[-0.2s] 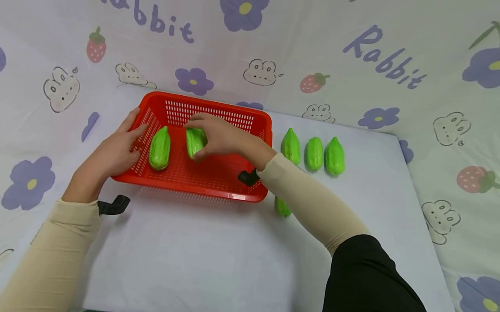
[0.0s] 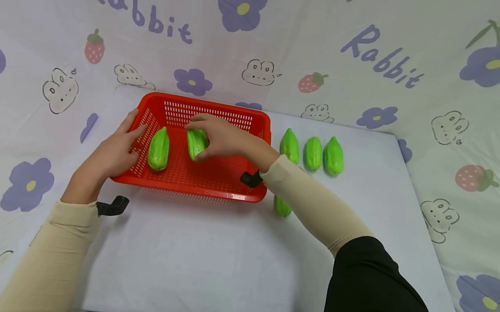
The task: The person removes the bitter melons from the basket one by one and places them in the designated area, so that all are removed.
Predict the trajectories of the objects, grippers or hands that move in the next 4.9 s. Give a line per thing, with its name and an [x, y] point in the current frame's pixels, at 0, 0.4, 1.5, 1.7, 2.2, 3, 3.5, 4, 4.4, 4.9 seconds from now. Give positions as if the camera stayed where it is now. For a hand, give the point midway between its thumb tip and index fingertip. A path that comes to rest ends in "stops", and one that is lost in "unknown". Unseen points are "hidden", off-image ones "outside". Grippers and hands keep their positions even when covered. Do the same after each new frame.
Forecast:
green bitter melon: [198, 143] [207, 142] [241, 139] [247, 140] [260, 142] [276, 148] [287, 152] [299, 154] [306, 159] [311, 162]
right hand: [200, 146] [209, 146] [240, 143] [245, 144] [257, 146] [273, 151] [282, 154] [296, 156] [302, 159] [305, 162]

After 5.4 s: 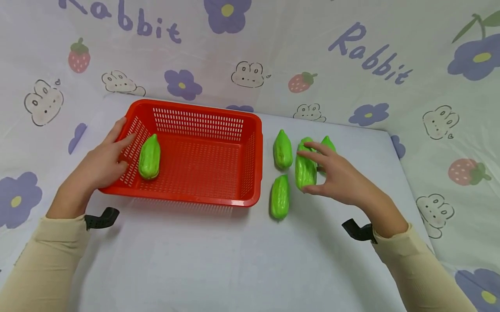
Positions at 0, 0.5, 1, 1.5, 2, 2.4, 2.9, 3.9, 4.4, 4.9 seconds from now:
green bitter melon: [305, 171] [310, 178] [317, 180] [314, 190] [311, 192] stops
right hand: [300, 170] [303, 177] [308, 184] [306, 194] [304, 197] [304, 197] [305, 197] [304, 191] [300, 180] [283, 169]

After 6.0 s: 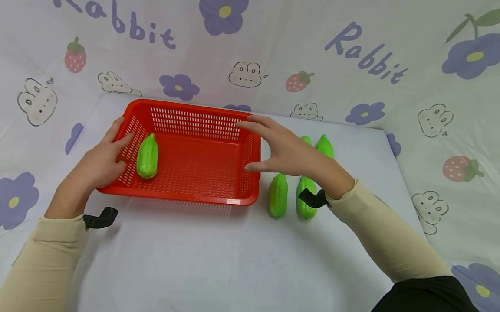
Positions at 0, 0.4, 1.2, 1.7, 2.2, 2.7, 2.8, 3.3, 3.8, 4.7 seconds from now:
right hand: [247, 148] [230, 142] [205, 136] [189, 133] [178, 135] [168, 140] [167, 142] [162, 146] [161, 152] [157, 159]

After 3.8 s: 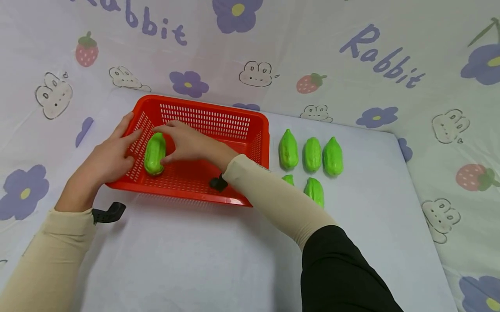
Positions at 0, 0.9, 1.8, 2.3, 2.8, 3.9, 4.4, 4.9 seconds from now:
green bitter melon: [155, 154] [155, 153] [161, 149] [165, 147] [173, 139] [223, 141] [239, 144] [257, 146]
right hand: [170, 149] [165, 156] [170, 152] [174, 151] [182, 144] [227, 145] [242, 148] [258, 150]

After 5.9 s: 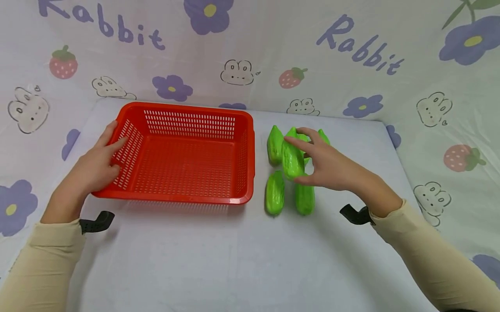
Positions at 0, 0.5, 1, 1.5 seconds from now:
green bitter melon: [293, 156] [318, 169] [327, 185] [328, 194]
right hand: [290, 160] [315, 172] [322, 185] [324, 192]

